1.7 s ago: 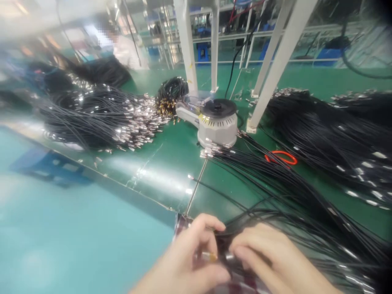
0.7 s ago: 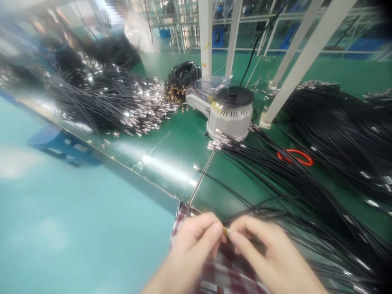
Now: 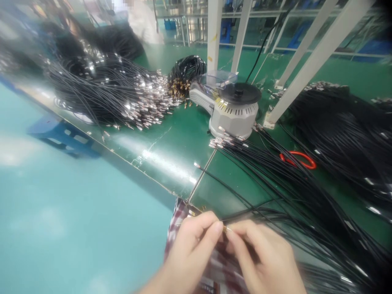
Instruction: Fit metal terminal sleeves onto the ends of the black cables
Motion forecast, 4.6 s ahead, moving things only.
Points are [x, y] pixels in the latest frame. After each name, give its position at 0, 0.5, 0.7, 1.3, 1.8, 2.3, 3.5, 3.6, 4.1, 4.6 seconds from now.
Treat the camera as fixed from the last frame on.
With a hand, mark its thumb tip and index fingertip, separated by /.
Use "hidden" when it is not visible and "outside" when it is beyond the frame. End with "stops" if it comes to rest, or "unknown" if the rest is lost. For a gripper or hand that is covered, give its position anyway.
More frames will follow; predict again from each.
black cable with metal tip: [225, 228] [224, 230] [224, 229] [229, 238] [225, 234] [227, 232] [224, 227] stops
left hand: [221, 222]/[214, 250] [221, 219]/[213, 246] [218, 218]/[216, 243] [224, 240]/[223, 244] [225, 242]/[226, 228] [223, 226]/[219, 240] [218, 217]/[216, 244] [219, 219]/[218, 244] [220, 223]/[219, 247] [221, 223]/[221, 247]
right hand: [231, 232]/[232, 247] [230, 235]/[237, 258] [234, 234]/[236, 252] [234, 241]/[227, 253] [235, 234]/[232, 252] [234, 233]/[245, 262] [225, 230]/[228, 252] [225, 228]/[227, 249] [229, 227]/[226, 246] [228, 226]/[225, 248]

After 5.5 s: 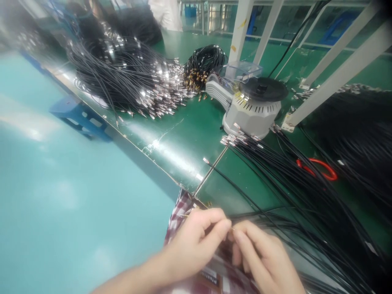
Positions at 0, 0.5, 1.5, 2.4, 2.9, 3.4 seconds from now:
right hand: [237, 230]/[238, 258] [232, 234]/[228, 234] [234, 233]/[231, 240] [236, 236]/[235, 244] [237, 237]/[235, 243] [233, 237]/[235, 255]

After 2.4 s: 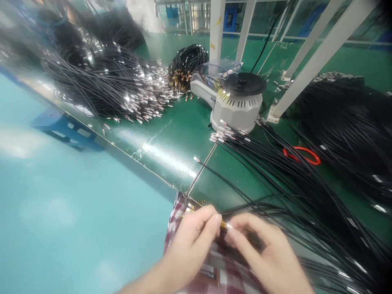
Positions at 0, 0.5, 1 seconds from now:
right hand: [229, 230]/[228, 237] [229, 231]/[228, 237] [226, 231]/[229, 248]

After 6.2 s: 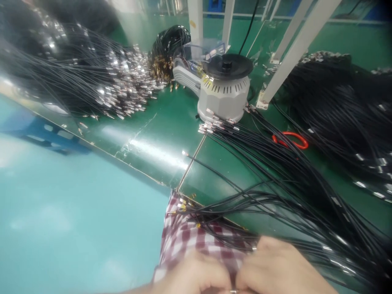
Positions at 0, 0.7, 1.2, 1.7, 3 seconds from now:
black cable with metal tip: [233, 291] [238, 292] [229, 231] [226, 230] [223, 221]
left hand: outside outside [220, 226]/[223, 234] [217, 232]/[232, 237] [220, 217]/[220, 232]
right hand: [235, 289]/outside [255, 290]/outside [234, 244]/[233, 256] [235, 230]/[235, 238] [239, 227]/[228, 232]

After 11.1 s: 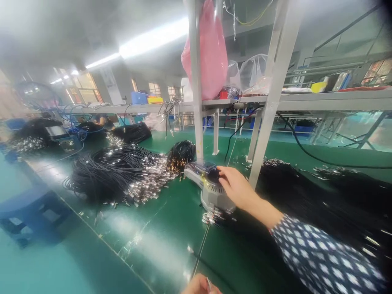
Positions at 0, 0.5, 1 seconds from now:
right hand: [221, 181]/[217, 173] [249, 268]/outside [247, 272]/outside

